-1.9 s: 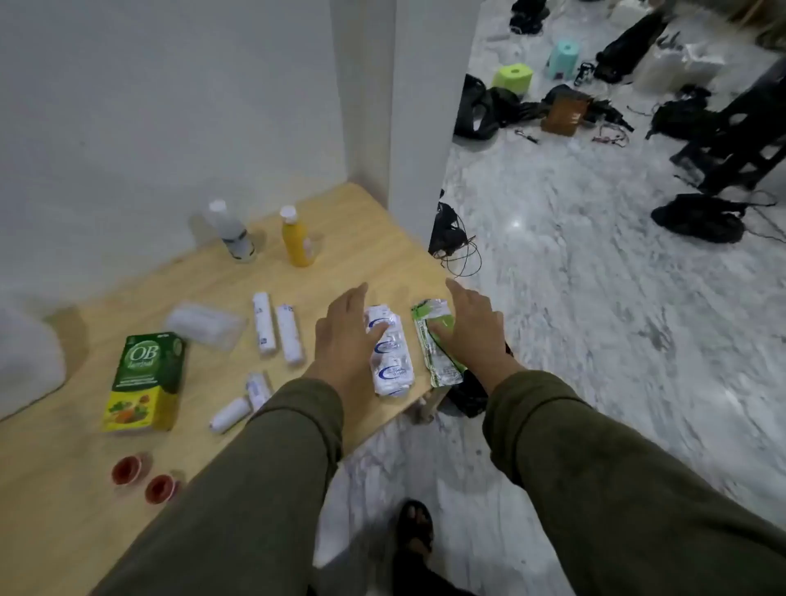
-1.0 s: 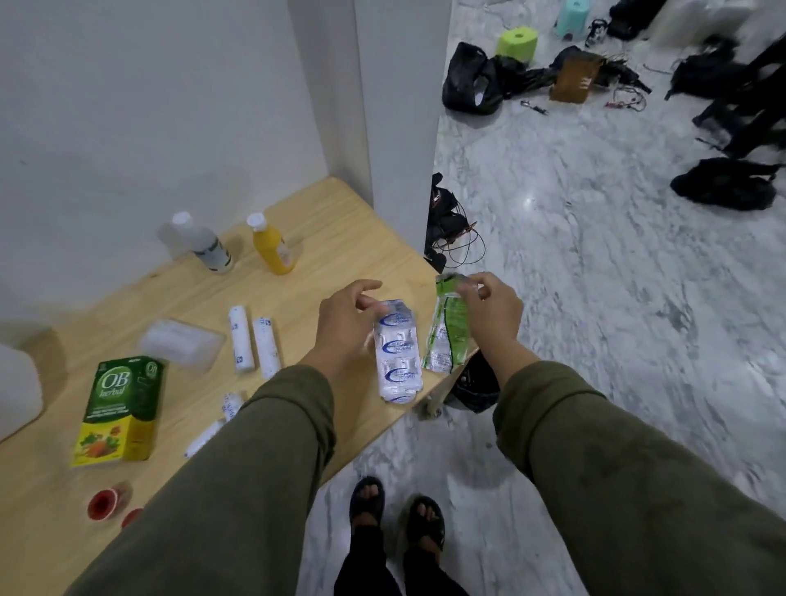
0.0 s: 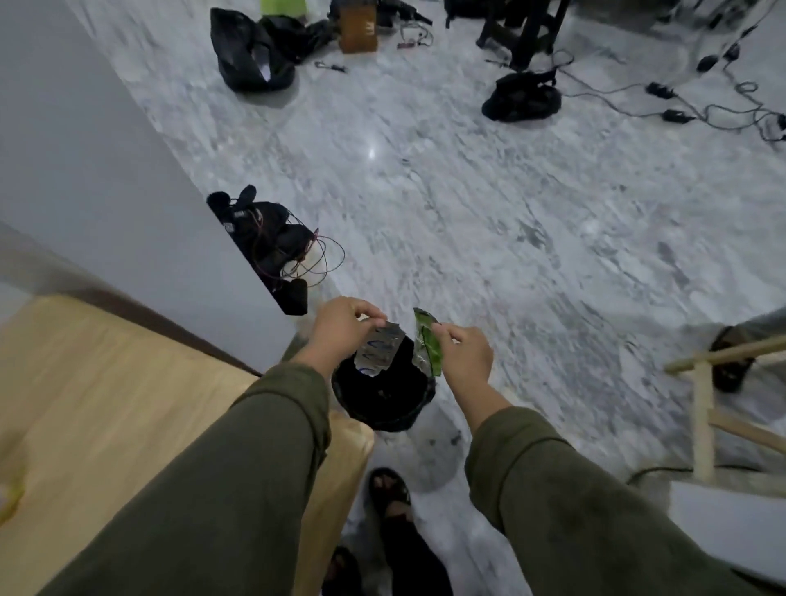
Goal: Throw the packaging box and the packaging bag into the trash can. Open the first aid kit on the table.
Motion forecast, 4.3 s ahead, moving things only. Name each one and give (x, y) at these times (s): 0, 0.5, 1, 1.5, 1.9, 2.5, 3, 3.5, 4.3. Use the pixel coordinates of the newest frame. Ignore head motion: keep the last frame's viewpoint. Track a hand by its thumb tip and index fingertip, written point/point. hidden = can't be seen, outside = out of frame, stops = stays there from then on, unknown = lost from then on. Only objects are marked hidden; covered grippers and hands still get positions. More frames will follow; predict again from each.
silver and blue blister pack: (379, 350) (378, 387) (378, 387) hidden hidden hidden hidden hidden hidden
left hand: (384, 320)/(383, 320) (388, 321)/(371, 294) (352, 294)/(331, 253) (106, 387)/(35, 278) unknown
right hand: (437, 324)/(431, 326) (408, 325)/(428, 315) (402, 291)/(423, 269) (223, 354)/(277, 279) outside unknown

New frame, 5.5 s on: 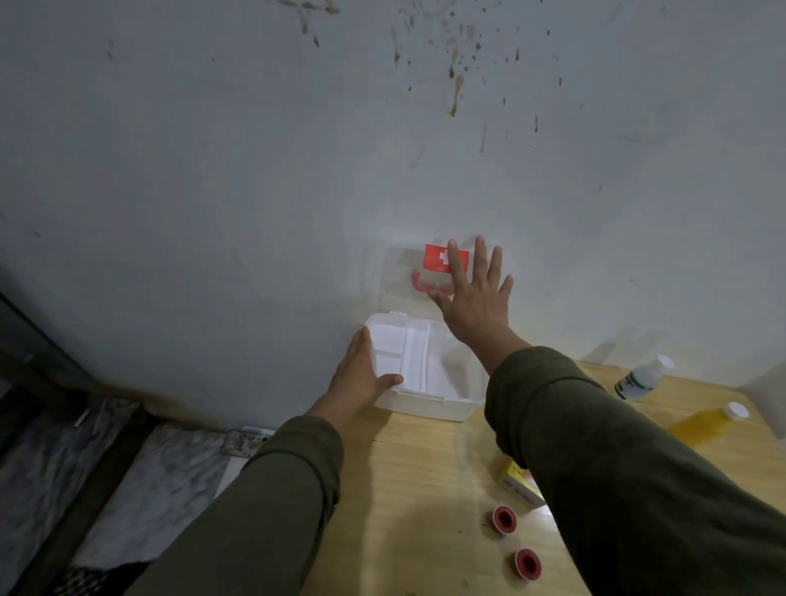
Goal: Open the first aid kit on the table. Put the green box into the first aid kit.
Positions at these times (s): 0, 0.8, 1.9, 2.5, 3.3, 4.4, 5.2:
green and yellow carton: (522, 478) (522, 478) (536, 466) (588, 387) (456, 361) (431, 368) (434, 365)
left hand: (403, 377)/(368, 324) (449, 376)/(401, 316) (472, 419)/(419, 366) (477, 410)/(426, 353) (419, 387)/(396, 317) (418, 389)/(397, 329) (420, 389)/(399, 327)
right hand: (426, 289)/(456, 239) (508, 308)/(527, 255) (554, 483)/(522, 417) (578, 405)/(588, 318) (451, 370)/(459, 304) (429, 370)/(437, 316) (443, 357)/(449, 312)

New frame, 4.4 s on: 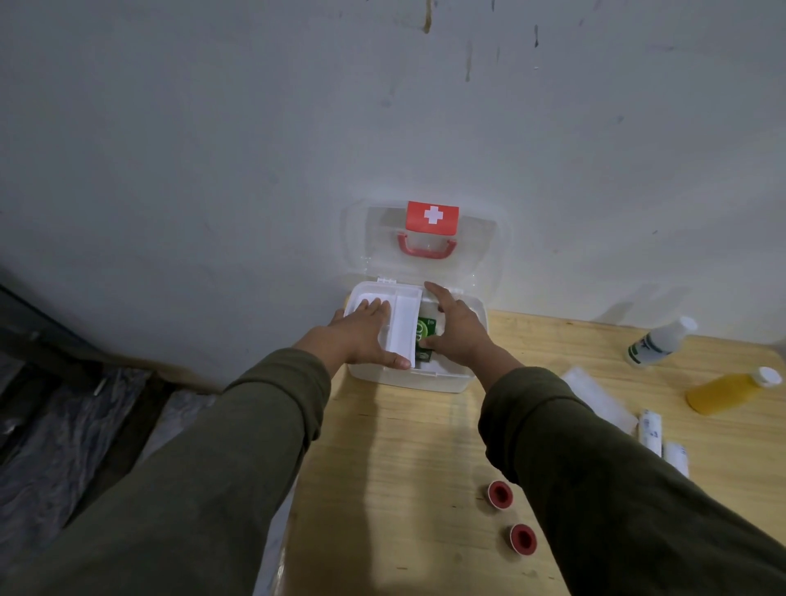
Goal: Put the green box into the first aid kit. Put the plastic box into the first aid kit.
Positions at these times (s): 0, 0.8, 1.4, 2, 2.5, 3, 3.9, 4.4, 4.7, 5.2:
small clear plastic box: (599, 399) (599, 399) (593, 397) (588, 395) (611, 362) (518, 324) (445, 336) (442, 343) (442, 340) hidden
left hand: (408, 364)/(387, 298) (410, 364)/(388, 296) (504, 387)/(486, 305) (506, 398)/(489, 314) (509, 386)/(477, 305) (429, 369)/(394, 288) (415, 372)/(382, 297) stops
right hand: (421, 342)/(429, 282) (435, 329)/(442, 278) (515, 341)/(547, 289) (580, 421)/(609, 367) (580, 352)/(627, 302) (500, 321)/(528, 260) (430, 351)/(438, 303) (429, 336)/(441, 306) (427, 333)/(441, 307) (409, 341)/(413, 320)

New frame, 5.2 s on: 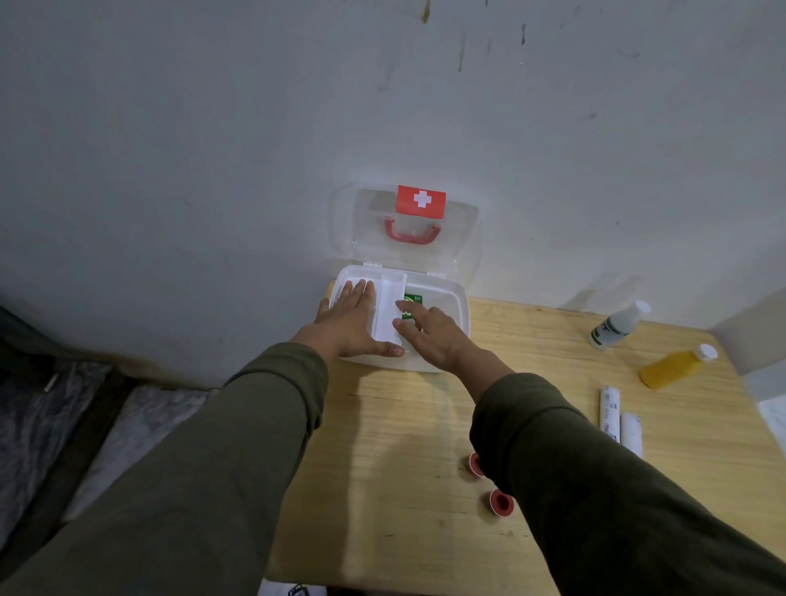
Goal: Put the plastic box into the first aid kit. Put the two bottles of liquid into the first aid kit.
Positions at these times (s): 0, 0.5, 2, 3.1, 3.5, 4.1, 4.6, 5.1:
clear bottle with white cap: (618, 324) (618, 324) (618, 324) (589, 305) (493, 265) (440, 282) (444, 291) (442, 293)
yellow bottle with white cap: (675, 366) (675, 366) (675, 366) (643, 338) (540, 291) (453, 303) (446, 320) (442, 325)
left hand: (402, 350)/(369, 280) (400, 351)/(369, 280) (636, 336)/(637, 299) (606, 288)/(608, 279) (506, 241)/(509, 231) (447, 265)/(453, 254) (444, 279)/(454, 270) (438, 287)/(453, 277)
right hand: (396, 321)/(399, 303) (402, 328)/(405, 292) (706, 372)/(714, 349) (665, 321)/(671, 313) (561, 266)/(572, 256) (461, 281)/(472, 270) (454, 308)/(464, 296) (445, 314)/(454, 277)

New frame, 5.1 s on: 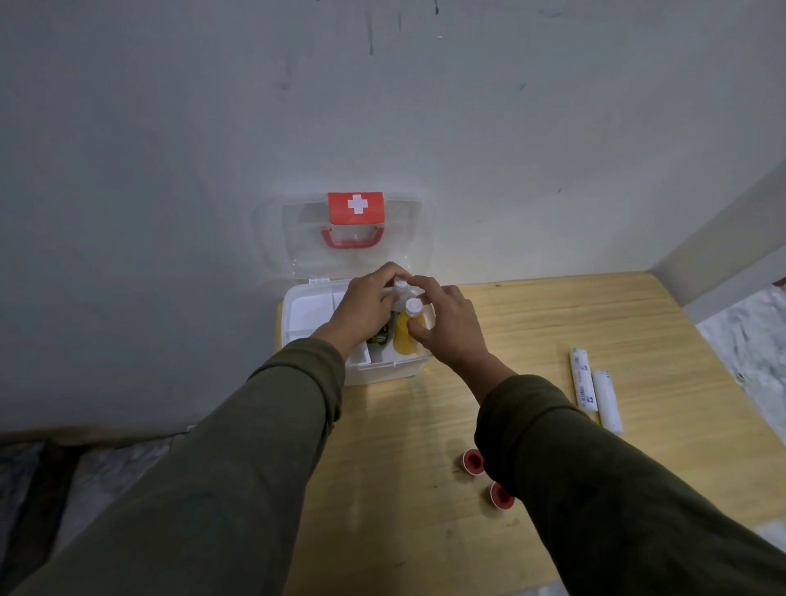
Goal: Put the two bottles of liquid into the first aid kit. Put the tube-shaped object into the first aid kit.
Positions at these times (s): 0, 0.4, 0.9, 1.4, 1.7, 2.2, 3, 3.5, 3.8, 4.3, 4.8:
long white wrapped roll: (582, 380) (582, 380) (582, 380) (582, 380) (582, 380) (578, 380) (554, 350) (416, 309) (400, 324) (406, 343) (401, 347)
long white wrapped roll: (607, 401) (607, 401) (607, 401) (607, 401) (607, 401) (608, 402) (601, 359) (466, 313) (436, 320) (432, 333) (421, 345)
left hand: (396, 291)/(409, 278) (393, 290)/(404, 270) (453, 270)/(461, 249) (546, 325)/(547, 301) (576, 360)/(560, 325) (592, 382)/(577, 341) (559, 336)/(564, 320) (421, 292)/(425, 274) (404, 310)/(404, 292) (406, 350)/(408, 342) (402, 348)/(411, 337)
right hand: (408, 319)/(410, 278) (413, 330)/(417, 280) (499, 313)/(507, 266) (602, 357)/(604, 314) (614, 383)/(617, 342) (602, 394)/(600, 368) (602, 342)/(605, 324) (469, 297)/(476, 276) (442, 309)/(447, 293) (435, 325)/(438, 312) (442, 345)/(430, 336)

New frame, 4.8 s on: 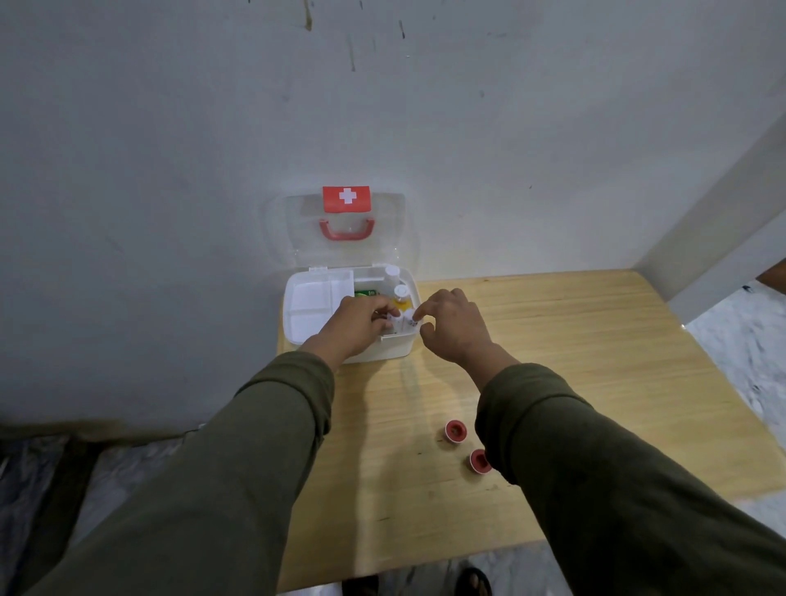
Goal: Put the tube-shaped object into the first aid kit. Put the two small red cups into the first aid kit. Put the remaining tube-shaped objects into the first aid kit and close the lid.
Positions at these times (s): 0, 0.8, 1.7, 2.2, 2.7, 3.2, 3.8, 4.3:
long white wrapped roll: (388, 324) hidden (370, 329) stops
small red cup: (456, 431) (456, 431) (446, 431) (366, 348) (304, 281) (300, 284) (300, 286) (312, 292)
small red cup: (480, 461) (480, 461) (483, 447) (413, 348) (337, 289) (322, 290) (315, 297) (326, 301)
left hand: (389, 324)/(397, 315) (424, 343)/(419, 326) (450, 443)/(449, 416) (372, 365)/(367, 337) (312, 293)/(307, 269) (308, 298)/(304, 273) (301, 287)/(295, 265) (362, 288)/(353, 267)
right hand: (424, 321)/(415, 315) (479, 401)/(469, 375) (477, 460)/(481, 434) (404, 362)/(412, 333) (329, 301)/(337, 281) (315, 303)/(324, 287) (312, 301)/(320, 278) (403, 302)/(410, 282)

